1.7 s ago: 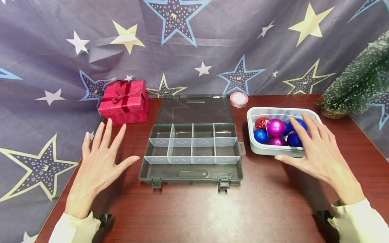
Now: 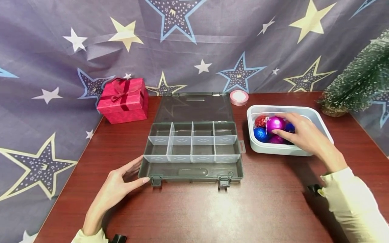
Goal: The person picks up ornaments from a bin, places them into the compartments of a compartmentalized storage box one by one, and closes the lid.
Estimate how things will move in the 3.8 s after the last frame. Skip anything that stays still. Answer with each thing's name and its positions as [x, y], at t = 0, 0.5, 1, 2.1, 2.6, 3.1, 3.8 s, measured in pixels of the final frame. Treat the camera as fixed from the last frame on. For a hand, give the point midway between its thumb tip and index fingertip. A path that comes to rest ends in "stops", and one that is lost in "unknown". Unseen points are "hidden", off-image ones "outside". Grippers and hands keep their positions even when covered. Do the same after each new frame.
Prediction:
shiny magenta ball ornament: [275, 125] [270, 122] [257, 121] [223, 132] stops
right hand: [270, 125] [266, 122] [252, 120] [229, 121] [237, 120] [259, 122] [289, 128]

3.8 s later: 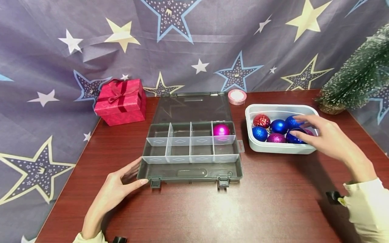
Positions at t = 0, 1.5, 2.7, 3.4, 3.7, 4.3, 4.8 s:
glossy dark blue ball ornament: [294, 137] [295, 135] [272, 122] [246, 119] [237, 119] [218, 119] [208, 121]
right hand: [287, 127] [291, 132] [270, 122] [243, 118] [234, 117] [215, 117] [204, 119]

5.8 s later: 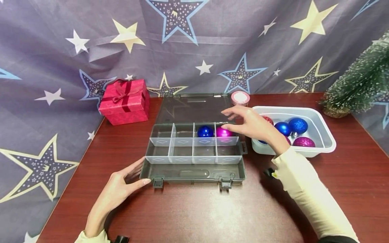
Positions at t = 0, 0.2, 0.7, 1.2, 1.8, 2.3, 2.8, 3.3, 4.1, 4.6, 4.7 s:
satin blue ball ornament: [282, 129] [282, 129] [282, 129] [282, 129] [282, 128] [279, 127] [277, 127] [277, 127] [273, 122] [260, 119] [257, 118]
right hand: [219, 120] [230, 120] [257, 121] [280, 127] [280, 128] [276, 126] [272, 124] [272, 124] [270, 121] [259, 118] [255, 118]

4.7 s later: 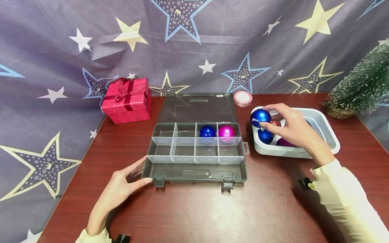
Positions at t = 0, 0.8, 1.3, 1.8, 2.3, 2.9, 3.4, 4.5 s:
satin blue ball ornament: [261, 119] [231, 118] [217, 117] [206, 118] [196, 119] [190, 121] [184, 132] [184, 132]
right hand: [258, 118] [228, 117] [214, 117] [203, 117] [192, 118] [185, 120] [185, 121] [236, 116]

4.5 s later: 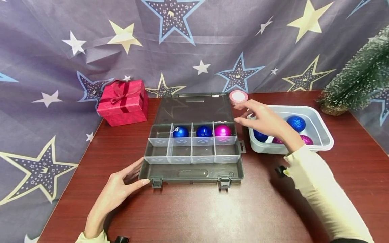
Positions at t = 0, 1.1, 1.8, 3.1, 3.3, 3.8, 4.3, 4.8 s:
glittery blue ball ornament: [295, 124] [294, 125] [295, 124] [286, 124] [286, 124] [275, 118] [258, 115] [244, 112]
right hand: [231, 115] [283, 123] [288, 122] [281, 123] [280, 122] [272, 118] [255, 114] [241, 112]

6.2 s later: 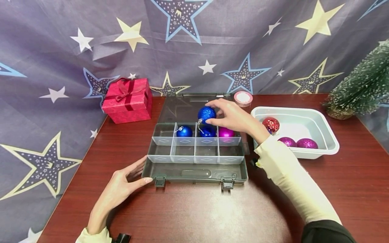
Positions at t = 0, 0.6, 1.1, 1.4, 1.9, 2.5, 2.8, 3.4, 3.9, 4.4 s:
glittery blue ball ornament: [207, 115] [194, 116] [183, 119] [176, 120] [170, 121] [166, 132] stops
right hand: [202, 115] [189, 115] [178, 118] [172, 119] [165, 120] [164, 122] [170, 120] [194, 119] [223, 120] [251, 118]

